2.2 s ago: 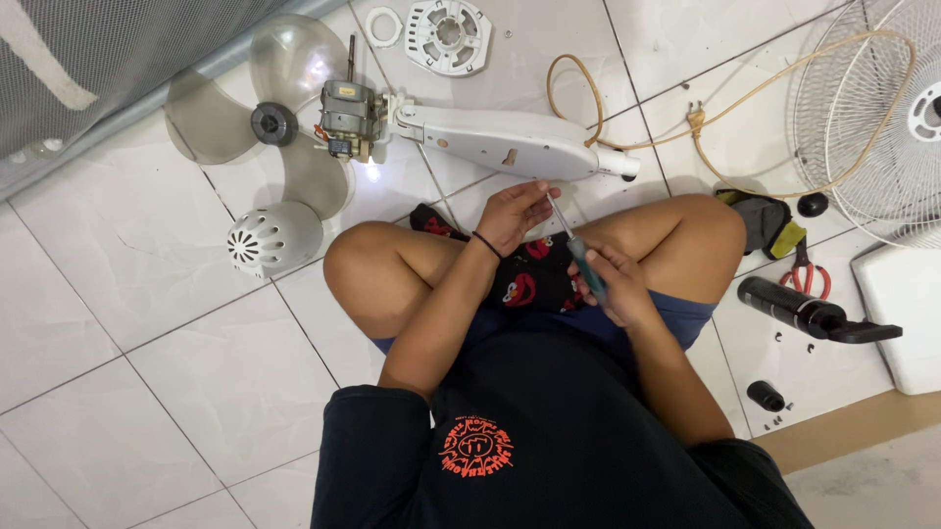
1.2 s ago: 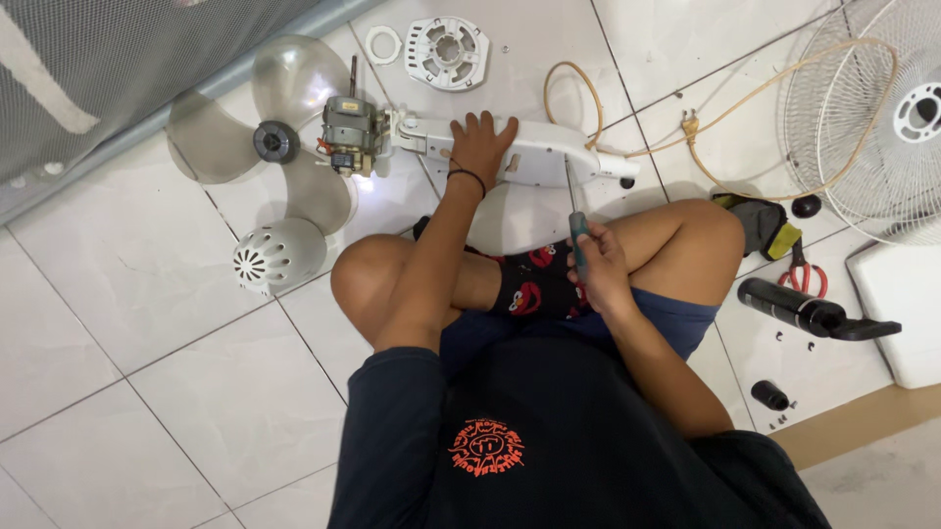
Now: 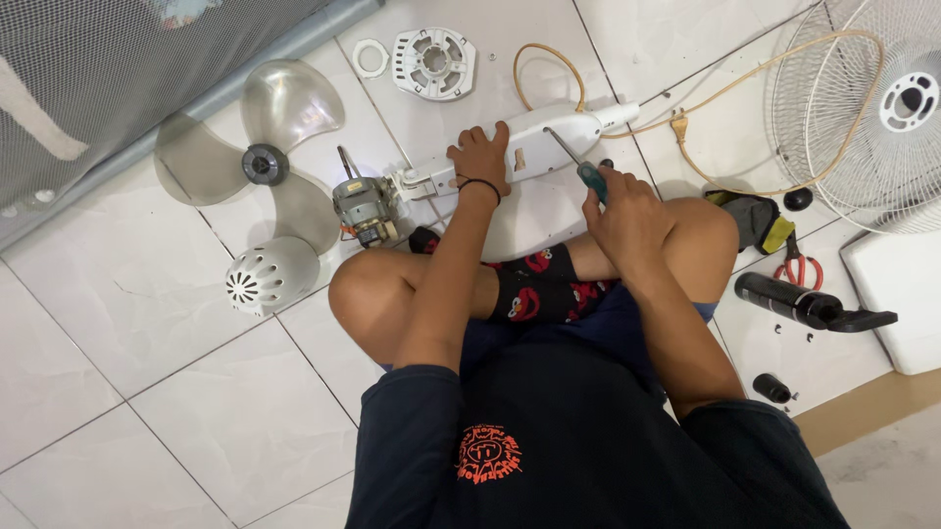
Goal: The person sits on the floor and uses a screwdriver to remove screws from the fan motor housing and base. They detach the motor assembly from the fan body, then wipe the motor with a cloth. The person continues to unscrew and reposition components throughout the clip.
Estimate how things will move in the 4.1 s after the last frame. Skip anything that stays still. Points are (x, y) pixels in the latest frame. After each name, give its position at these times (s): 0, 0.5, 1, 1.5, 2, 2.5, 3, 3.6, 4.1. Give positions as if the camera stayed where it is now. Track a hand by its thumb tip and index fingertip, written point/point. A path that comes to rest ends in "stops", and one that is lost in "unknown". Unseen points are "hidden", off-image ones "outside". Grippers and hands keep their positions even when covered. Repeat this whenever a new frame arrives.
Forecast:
green-handled screwdriver: (584, 168) (586, 169) (581, 168) (570, 155) (568, 156) (574, 164) (576, 171) (571, 172) (570, 176)
left hand: (499, 188)/(500, 127) (500, 184)/(501, 126) (502, 186)/(502, 126) (500, 185)/(502, 127) (503, 186)/(503, 128) (500, 178)/(502, 129) (497, 161)/(499, 127) (526, 162)/(494, 108) (526, 154)/(504, 103)
right hand: (593, 191)/(603, 171) (593, 193)/(605, 175) (588, 190)/(597, 172) (573, 179)/(577, 163) (570, 181)/(576, 160) (572, 192)/(597, 173) (575, 198)/(601, 180) (568, 195)/(593, 182) (557, 200)/(591, 183)

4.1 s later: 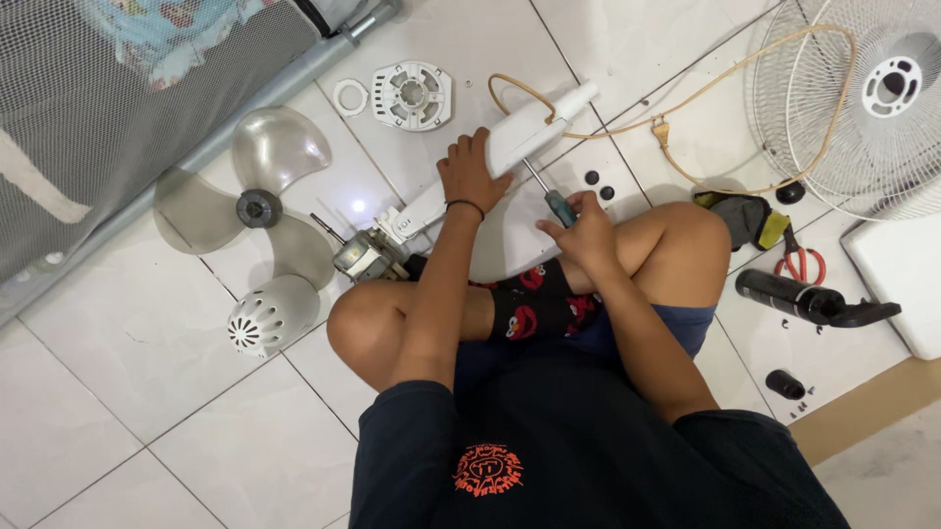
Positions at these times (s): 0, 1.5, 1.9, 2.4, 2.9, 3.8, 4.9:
left hand: (510, 179)/(484, 134) (517, 171)/(495, 119) stops
right hand: (543, 221)/(574, 203) (540, 212)/(564, 200) (541, 207)/(562, 201) (545, 200)/(558, 203) (546, 202)/(554, 213) (545, 200)/(556, 204) (546, 201)/(558, 203)

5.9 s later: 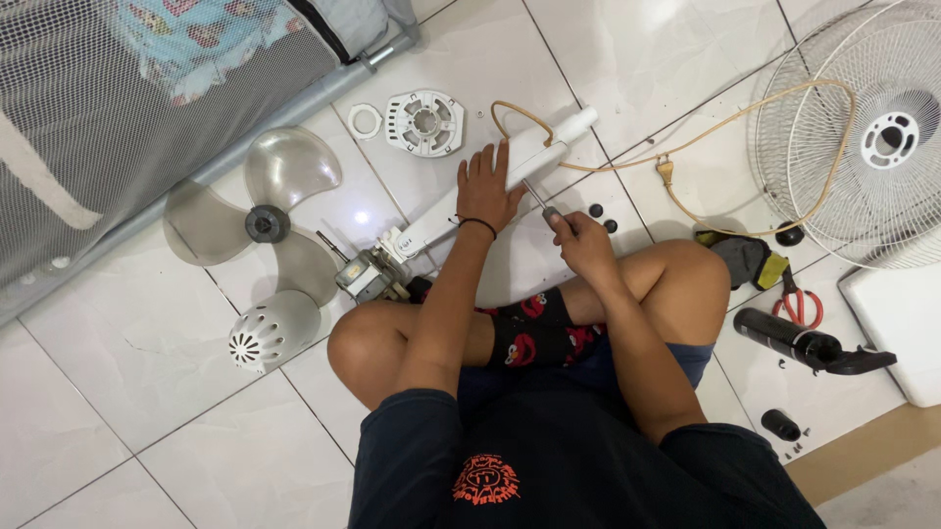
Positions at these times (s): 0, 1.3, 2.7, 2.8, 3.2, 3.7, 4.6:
green-handled screwdriver: (550, 213) (548, 209) (576, 241) (596, 246) (602, 247) (582, 245) (598, 251)
white slotted motor cover plate: (425, 123) (425, 123) (425, 123) (425, 123) (428, 121) (384, 151) (375, 164)
small metal screw: (481, 115) (481, 115) (481, 115) (481, 115) (481, 115) (481, 115) (459, 125)
left hand: (523, 191)/(502, 141) (523, 192)/(503, 141) (514, 192)/(494, 142) (486, 163)/(467, 122) (438, 136)/(430, 101) (400, 163)/(379, 143) (455, 121)/(453, 120)
right hand: (552, 220)/(559, 231) (542, 230)/(547, 205) (582, 254)/(585, 238) (601, 259)/(602, 239) (604, 265)/(605, 245) (583, 263)/(585, 240) (599, 271)/(605, 245)

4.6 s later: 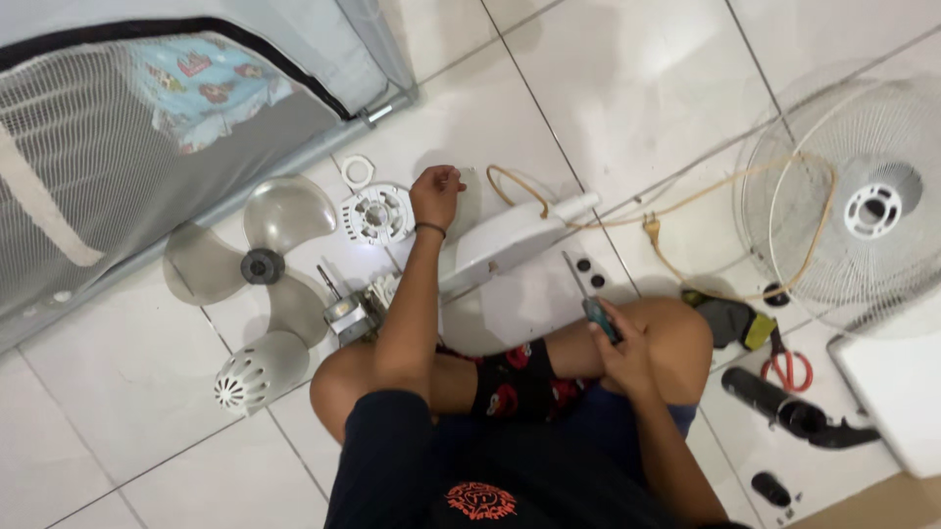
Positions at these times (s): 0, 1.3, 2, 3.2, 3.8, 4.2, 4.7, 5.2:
green-handled screwdriver: (591, 306) (568, 358) (576, 328) (537, 278) stops
small metal screw: (459, 179) (522, 313) (538, 281) hidden hidden hidden hidden hidden
left hand: (455, 175)/(453, 174) (516, 309)/(520, 297) (490, 281)/(483, 213) (484, 264)/(467, 197) stops
right hand: (592, 326)/(599, 300) (577, 377)/(574, 347) (581, 348)/(587, 321) (538, 296)/(545, 274) (532, 293)/(541, 272) (535, 295)/(534, 271) (537, 287)/(558, 280) (539, 280)/(551, 289)

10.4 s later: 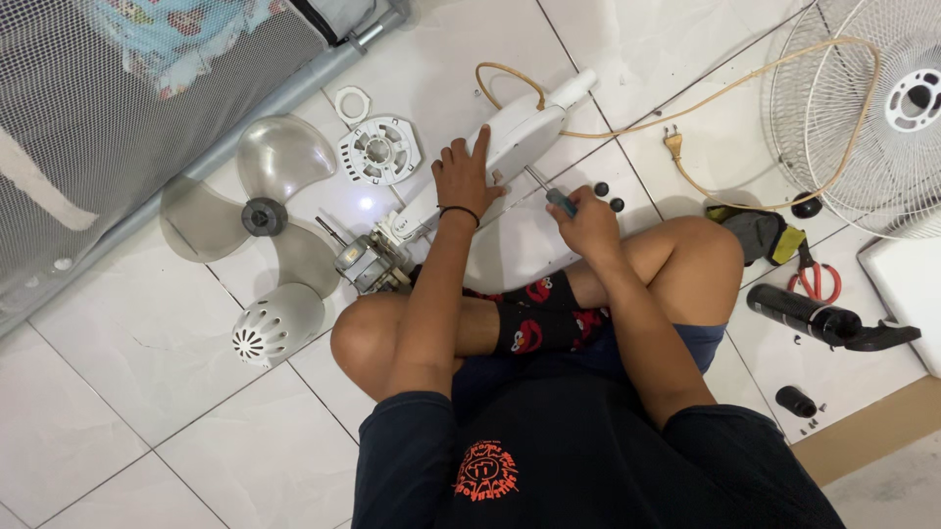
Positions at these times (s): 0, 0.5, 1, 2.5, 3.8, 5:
right hand: (550, 207)/(572, 205) (554, 195)/(571, 205) (551, 196)/(570, 205) (547, 201)/(567, 205) (549, 202)/(552, 179) (554, 204)/(551, 180)

